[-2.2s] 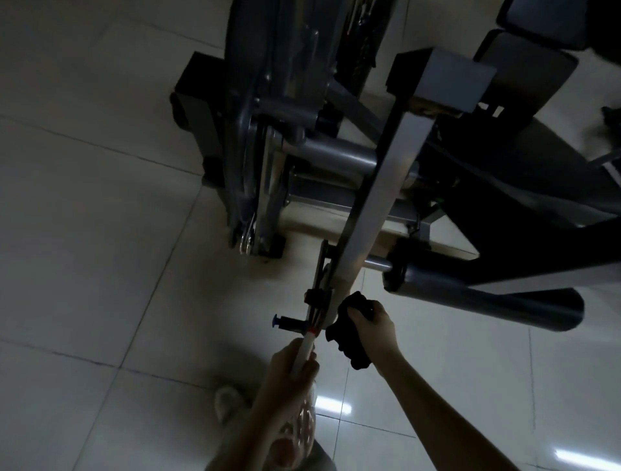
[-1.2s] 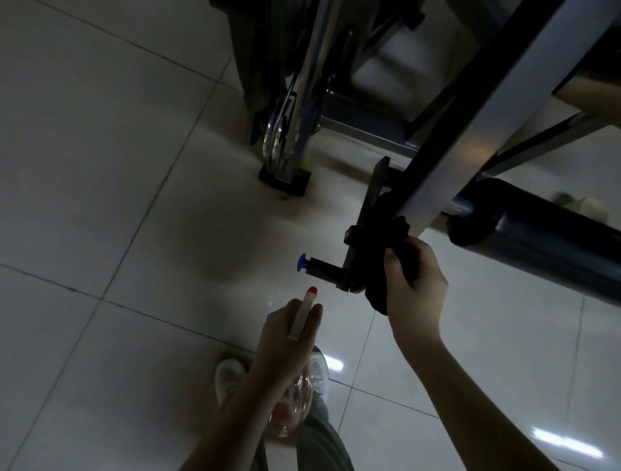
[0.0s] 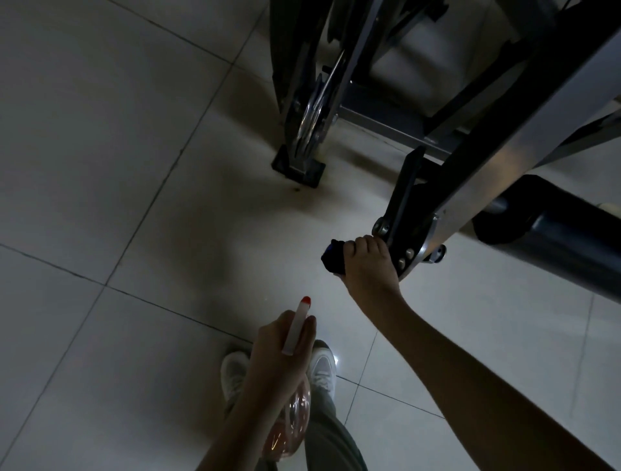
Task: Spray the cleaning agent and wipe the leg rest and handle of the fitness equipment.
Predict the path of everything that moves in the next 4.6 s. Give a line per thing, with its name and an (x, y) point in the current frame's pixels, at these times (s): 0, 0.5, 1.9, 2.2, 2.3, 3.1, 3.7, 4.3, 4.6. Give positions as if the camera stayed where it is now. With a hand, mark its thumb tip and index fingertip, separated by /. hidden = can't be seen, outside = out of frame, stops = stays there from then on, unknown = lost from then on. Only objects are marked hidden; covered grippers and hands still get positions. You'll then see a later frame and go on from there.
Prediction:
clear pink spray bottle: (289, 400) (288, 403) (287, 409) (290, 414) (291, 420) outside hidden hidden hidden
black cleaning cloth: (336, 257) (318, 260) (315, 261) (335, 255) (344, 259) (314, 211) hidden hidden hidden
left hand: (314, 319)/(307, 340) (319, 326)/(313, 344) (312, 322)/(310, 338) (318, 329)/(306, 346) (314, 333)/(305, 350) unknown
right hand: (344, 289)/(362, 261) (317, 265)/(324, 241) (318, 250)/(323, 239) (339, 231)/(332, 228) (350, 236)/(339, 237) (294, 87)/(302, 146) unknown

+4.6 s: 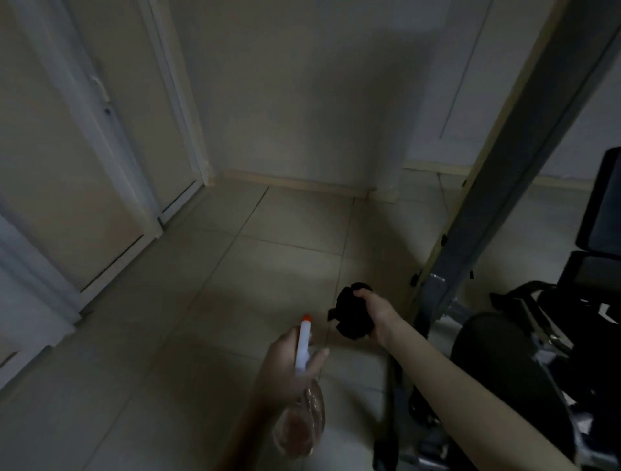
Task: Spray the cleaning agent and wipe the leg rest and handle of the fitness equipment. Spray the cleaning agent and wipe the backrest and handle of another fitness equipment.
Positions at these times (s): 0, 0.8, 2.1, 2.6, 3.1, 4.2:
clear pink spray bottle: (300, 400) (305, 190) (430, 86) (481, 96) (522, 111) (597, 130)
black cleaning cloth: (351, 312) (358, 189) (462, 107) (512, 112) (558, 133) (591, 160)
left hand: (328, 347)/(313, 339) (320, 174)/(317, 172) (448, 77)/(450, 68) (502, 89)/(499, 92) (543, 105)/(550, 112) outside/(614, 136)
right hand: (352, 292)/(352, 300) (363, 177)/(365, 189) (470, 103)/(467, 102) (521, 108)/(515, 112) (569, 127)/(566, 133) (603, 152)/(602, 163)

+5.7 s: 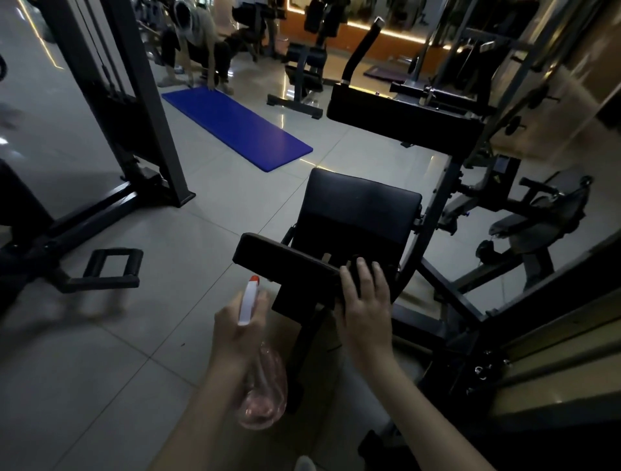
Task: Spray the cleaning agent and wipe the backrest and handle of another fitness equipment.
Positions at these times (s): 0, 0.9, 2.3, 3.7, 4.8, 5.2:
clear pink spray bottle: (260, 369) (241, 374) (242, 383) (357, 423) (390, 388) (388, 390)
black cleaning cloth: (357, 274) (288, 243) (298, 264) (412, 325) (420, 316) (420, 319)
left hand: (261, 293)/(264, 310) (239, 294)/(244, 311) (248, 299)/(249, 315) (382, 357)/(370, 373) (392, 331)/(395, 345) (390, 335)/(392, 346)
right hand: (340, 295)/(346, 269) (278, 274)/(281, 246) (291, 293)/(280, 260) (416, 302)/(413, 294) (428, 297)/(420, 296) (428, 300)/(422, 298)

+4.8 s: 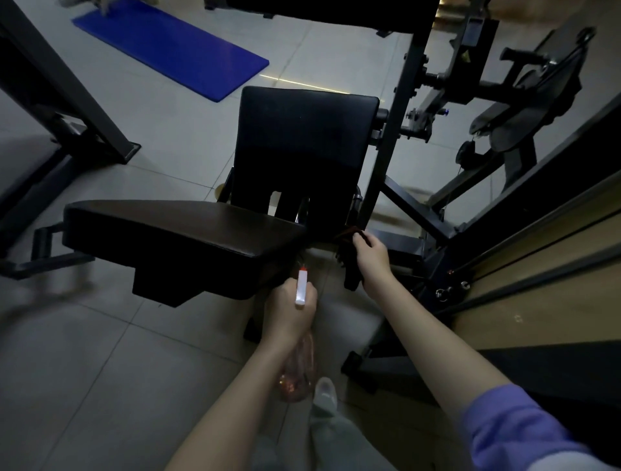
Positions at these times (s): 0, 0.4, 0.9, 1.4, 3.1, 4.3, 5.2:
clear pink spray bottle: (298, 352) (299, 353) (300, 360) (273, 390) (285, 356) (309, 305) (311, 290)
black cleaning cloth: (349, 257) (350, 260) (326, 273) (287, 271) (296, 255) (307, 251) (320, 255)
left hand: (306, 285)/(303, 303) (307, 288)/(304, 303) (309, 326)/(290, 305) (286, 360)/(265, 346) (292, 321)/(283, 300) (312, 281)/(302, 266) (320, 266)/(316, 265)
right hand: (356, 235)/(351, 234) (356, 238)/(354, 236) (329, 251)/(325, 247) (293, 249)/(288, 243) (299, 234)/(291, 237) (314, 227)/(306, 233) (325, 238)/(320, 242)

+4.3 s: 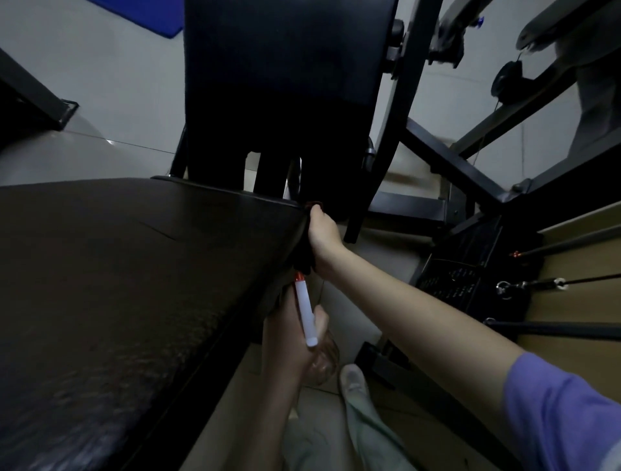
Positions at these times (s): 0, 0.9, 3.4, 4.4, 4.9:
clear pink spray bottle: (315, 342) (316, 311) (308, 306) (307, 296) (309, 297)
black cleaning cloth: (305, 243) (322, 242) (325, 248) (335, 248) (334, 240)
left hand: (317, 302)/(299, 274) (327, 271)/(320, 268) (319, 270)/(317, 263) (319, 256)/(314, 257) unknown
right hand: (313, 206)/(301, 214) (329, 218)/(322, 223) (330, 230)/(320, 235) (345, 233)/(334, 234) unknown

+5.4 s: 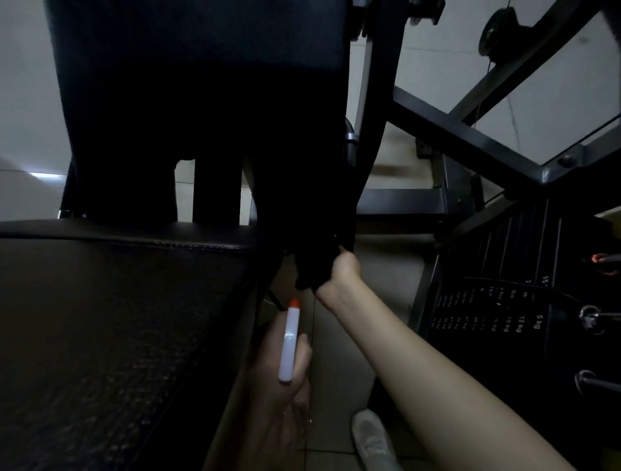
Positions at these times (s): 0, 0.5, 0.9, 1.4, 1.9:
clear pink spray bottle: (293, 388) (330, 342) (337, 314) (345, 305) (330, 339)
black cleaning cloth: (316, 262) (385, 262) (400, 252) (394, 242) (371, 217)
left hand: (306, 331)/(304, 318) (341, 288)/(341, 284) (348, 231)/(350, 241) (347, 230)/(346, 248) (341, 272)/(339, 284)
right hand: (336, 243)/(324, 245) (399, 233)/(379, 239) (412, 222)/(397, 228) (405, 214)/(391, 222) (378, 193)/(370, 198)

